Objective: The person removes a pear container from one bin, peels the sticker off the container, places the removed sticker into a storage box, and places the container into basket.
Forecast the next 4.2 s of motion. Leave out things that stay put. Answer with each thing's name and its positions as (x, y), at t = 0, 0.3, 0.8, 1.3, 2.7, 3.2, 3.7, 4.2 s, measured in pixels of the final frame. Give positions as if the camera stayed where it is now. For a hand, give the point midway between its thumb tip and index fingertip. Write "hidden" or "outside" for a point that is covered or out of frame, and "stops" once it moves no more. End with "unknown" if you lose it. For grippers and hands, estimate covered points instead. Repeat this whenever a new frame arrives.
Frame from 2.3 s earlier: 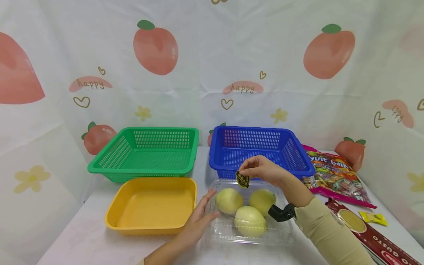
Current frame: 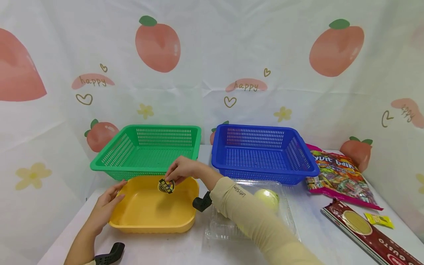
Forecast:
black and gold sticker: (166, 186) (160, 192) (154, 201) (155, 204) (156, 209) (162, 208) (159, 204) (158, 203)
right hand: (163, 181) (156, 187) (149, 196) (150, 201) (151, 205) (151, 204) (152, 200) (154, 199)

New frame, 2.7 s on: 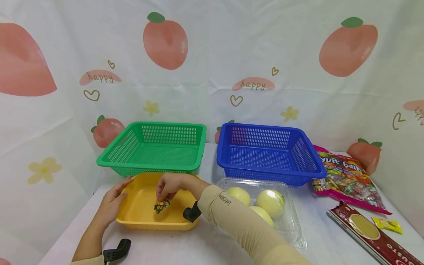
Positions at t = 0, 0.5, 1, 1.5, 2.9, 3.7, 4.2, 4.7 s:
left hand: (127, 184) (126, 185) (126, 185) (126, 185) (126, 181) (167, 178) (189, 180) (209, 190)
right hand: (156, 202) (156, 201) (157, 197) (158, 196) (196, 183) (240, 188) (264, 198) (285, 207)

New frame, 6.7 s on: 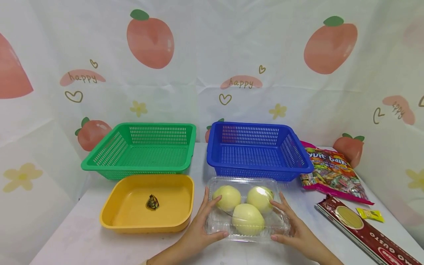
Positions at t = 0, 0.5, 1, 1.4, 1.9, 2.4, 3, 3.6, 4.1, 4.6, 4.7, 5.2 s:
clear plastic container of pears: (245, 208) (245, 209) (245, 210) (245, 207) (235, 194) (221, 178) (199, 158) (174, 142) (163, 137) (159, 138) stops
left hand: (223, 217) (224, 219) (223, 220) (219, 218) (208, 205) (192, 187) (169, 168) (145, 147) (133, 138) (131, 136) stops
right hand: (271, 218) (269, 220) (270, 222) (272, 219) (265, 207) (249, 191) (224, 169) (199, 148) (184, 138) (179, 135) (178, 135) (175, 132)

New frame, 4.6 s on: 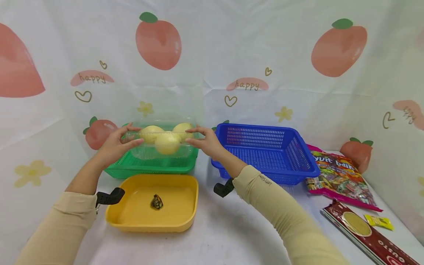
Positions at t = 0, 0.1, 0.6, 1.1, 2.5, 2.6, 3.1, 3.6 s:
clear plastic container of pears: (164, 138) (165, 139) (162, 140) (163, 144) (158, 150) stops
left hand: (137, 135) (137, 135) (138, 132) (141, 134) (132, 150) (132, 151) (135, 151) (146, 138)
right hand: (184, 136) (183, 135) (180, 132) (182, 137) (172, 150) (171, 151) (171, 150) (187, 142)

